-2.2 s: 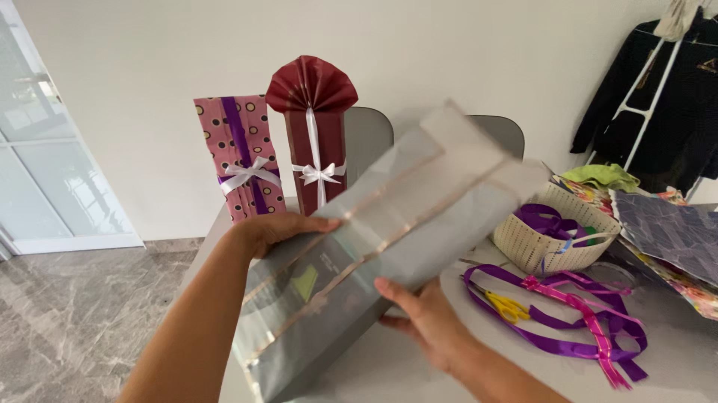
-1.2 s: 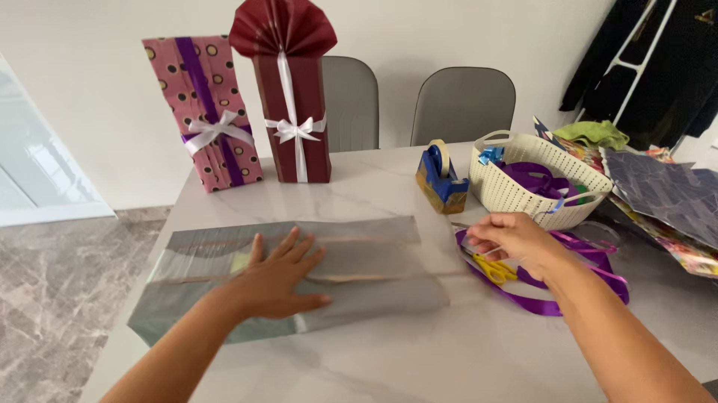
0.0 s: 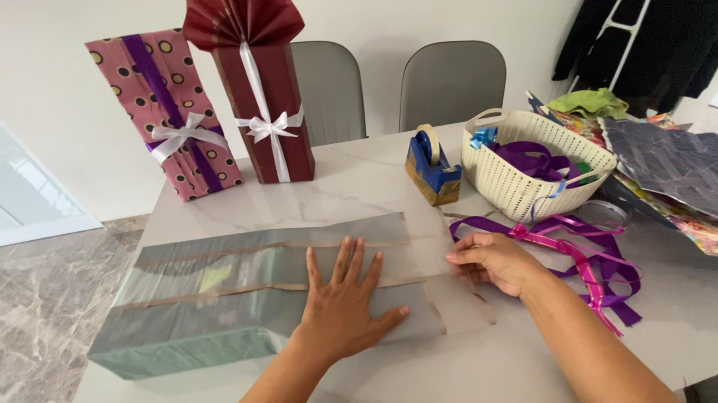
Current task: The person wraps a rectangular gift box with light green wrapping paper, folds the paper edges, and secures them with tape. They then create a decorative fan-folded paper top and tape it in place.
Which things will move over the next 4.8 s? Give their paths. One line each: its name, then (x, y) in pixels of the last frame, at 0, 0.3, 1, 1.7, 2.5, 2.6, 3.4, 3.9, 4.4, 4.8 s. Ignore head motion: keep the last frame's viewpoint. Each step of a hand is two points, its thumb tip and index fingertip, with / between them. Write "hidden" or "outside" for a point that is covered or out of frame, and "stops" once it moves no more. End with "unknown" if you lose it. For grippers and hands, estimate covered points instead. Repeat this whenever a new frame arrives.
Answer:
gift box in translucent grey-green wrapping paper: (256, 294) (254, 295) (261, 295) (266, 294) (275, 294) (277, 293) (281, 293) (278, 297) (283, 296) (283, 294)
left hand: (405, 311)/(375, 257) (405, 312)/(375, 250) (408, 319)/(374, 259) (385, 311)/(370, 266) (389, 330)/(361, 283) (389, 330)/(361, 283) (393, 331)/(377, 284) (388, 345)/(373, 296) stops
right hand: (451, 256)/(454, 254) (455, 260)/(458, 260) (454, 262)/(462, 273) (445, 272)/(457, 274) (444, 273)/(458, 274) (444, 273)/(458, 273) (437, 287)/(451, 273) (461, 172)/(457, 175) (449, 160)/(448, 164) (455, 167)/(453, 169)

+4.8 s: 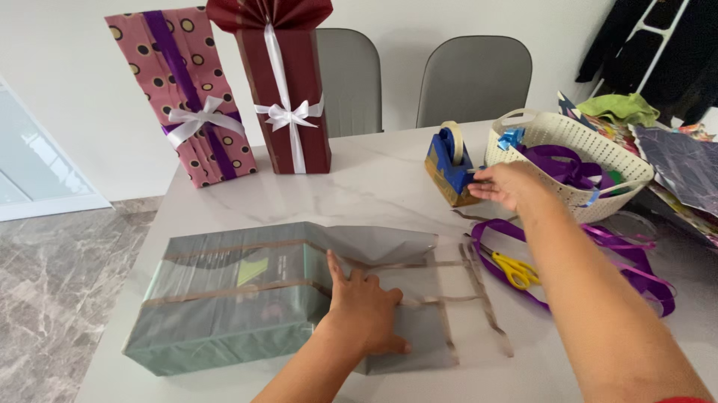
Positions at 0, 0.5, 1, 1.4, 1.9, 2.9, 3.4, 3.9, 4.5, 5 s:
left hand: (407, 354)/(390, 303) (405, 356)/(391, 300) (404, 356)/(390, 301) (407, 355)/(392, 298) (408, 353)/(391, 298) (407, 356)/(391, 298) (433, 344)/(437, 305) (435, 352)/(447, 300) stops
right hand: (479, 172)/(476, 175) (475, 196)/(473, 196) (413, 289)/(404, 293) (418, 295)/(406, 292) (414, 297)/(407, 284) (447, 303)/(460, 286) (457, 302)/(466, 287) (472, 294)/(478, 283) (479, 189)/(477, 193) (466, 167)/(466, 170)

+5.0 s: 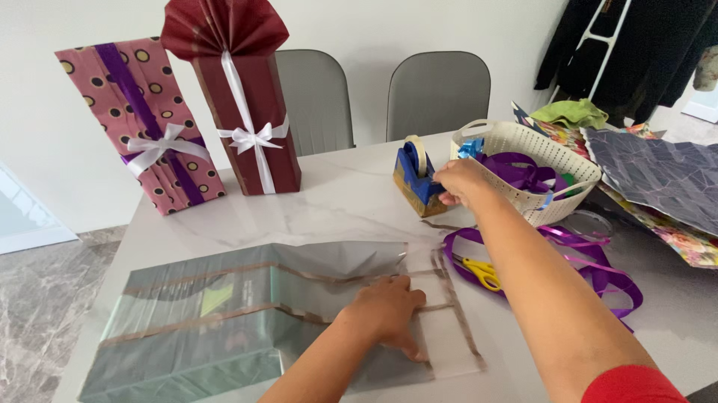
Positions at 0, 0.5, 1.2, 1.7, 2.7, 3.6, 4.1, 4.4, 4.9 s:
gift box in translucent grey-green wrapping paper: (266, 321) (264, 320) (264, 318) (265, 316) (263, 318) (276, 321) (299, 310) (334, 287) (370, 259)
left hand: (414, 363)/(420, 306) (416, 363)/(420, 304) (415, 362)/(423, 302) (413, 360)/(415, 300) (416, 362)/(414, 303) (295, 319)/(281, 276) (220, 305)/(158, 273) (252, 244)/(191, 240) (316, 215)/(312, 219)
right hand: (434, 175)/(434, 178) (440, 184)/(442, 183) (435, 233)/(431, 233) (430, 300)/(424, 282) (427, 314)/(433, 280) (370, 259)/(369, 254) (299, 268)/(304, 248) (346, 256)/(362, 235) (380, 240)/(405, 230)

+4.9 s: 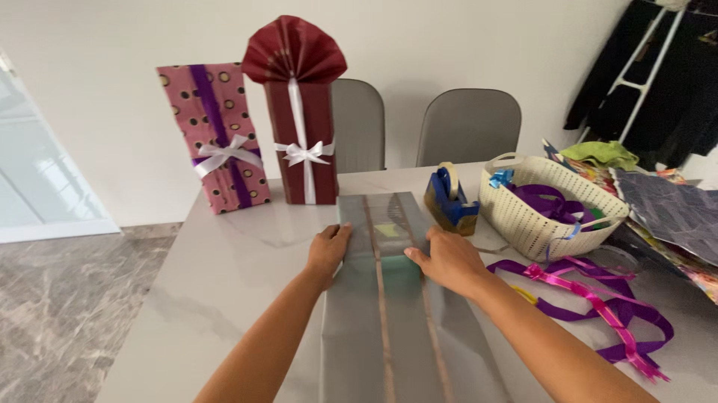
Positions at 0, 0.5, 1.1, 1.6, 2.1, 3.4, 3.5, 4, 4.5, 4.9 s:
gift box in translucent grey-green wrapping paper: (396, 271) (398, 250) (395, 269) (394, 264) (398, 265) (398, 253) (398, 252) (397, 254) (396, 251) (397, 258)
left hand: (350, 225)/(344, 229) (346, 231)/(327, 233) (332, 280)/(325, 277) (330, 266)/(326, 268) (345, 256)/(341, 253) (414, 242)/(418, 237) (414, 243)/(417, 238) (388, 244)/(393, 240) (381, 280)/(369, 227) (356, 259)/(315, 243)
right hand: (408, 253)/(432, 246) (432, 237)/(441, 227) (440, 274)/(448, 264) (447, 259)/(446, 262) (439, 251)/(440, 247) (462, 205)/(464, 209) (462, 205)/(464, 207) (468, 220)/(470, 224) (411, 238)/(406, 236) (386, 255)/(394, 245)

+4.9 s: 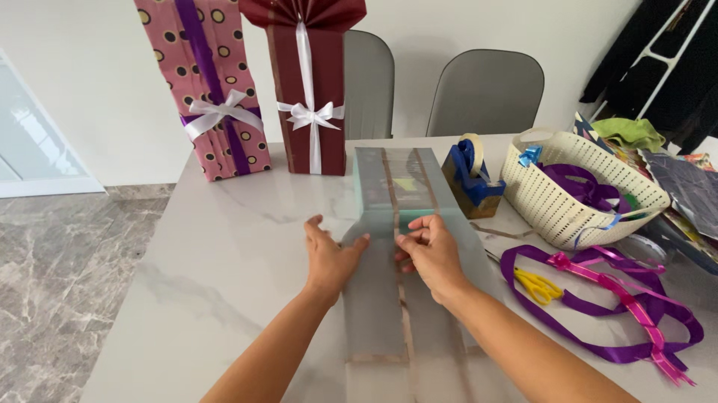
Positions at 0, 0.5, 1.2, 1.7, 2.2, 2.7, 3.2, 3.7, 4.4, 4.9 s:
gift box in translucent grey-green wrapping paper: (413, 241) (412, 240) (411, 237) (412, 236) (414, 236) (412, 238) (414, 242) (413, 250) (417, 255) (418, 257)
left hand: (367, 239)/(321, 219) (390, 228)/(394, 195) (400, 235)/(384, 194) (398, 240)/(385, 194) (401, 238)/(386, 192) (401, 246)/(385, 193) (402, 270)/(390, 211) (392, 354)/(394, 301) outside/(362, 396) outside
right hand: (401, 236)/(410, 226) (404, 233)/(415, 224) (397, 217)/(411, 211) (395, 215)/(409, 214) (396, 215)/(409, 216) (394, 221)/(411, 231) (423, 264)/(428, 252) (450, 344)/(433, 304) (479, 369)/(460, 352) outside/(451, 382)

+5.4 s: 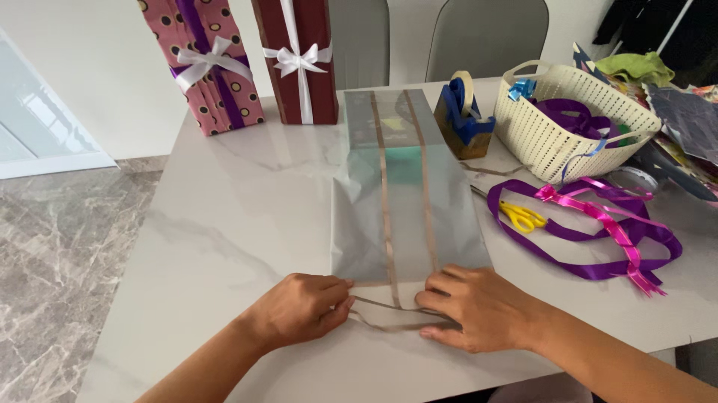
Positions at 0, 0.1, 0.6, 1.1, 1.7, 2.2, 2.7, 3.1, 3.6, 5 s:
left hand: (347, 301)/(335, 303) (346, 298)/(342, 295) (348, 289)/(341, 297) (347, 311)/(341, 305) (351, 299)/(344, 301) (351, 284)/(344, 291) (345, 292)/(341, 293) (345, 296)/(338, 295) (347, 298)/(338, 293) (337, 303)/(355, 297)
right hand: (426, 336)/(422, 306) (426, 332)/(424, 306) (436, 327)/(431, 311) (433, 321)/(433, 310) (446, 311)/(438, 302) (473, 297)/(472, 287) (477, 288)/(478, 280) (472, 286)/(487, 286) (477, 294)/(490, 287) (507, 292)/(484, 290)

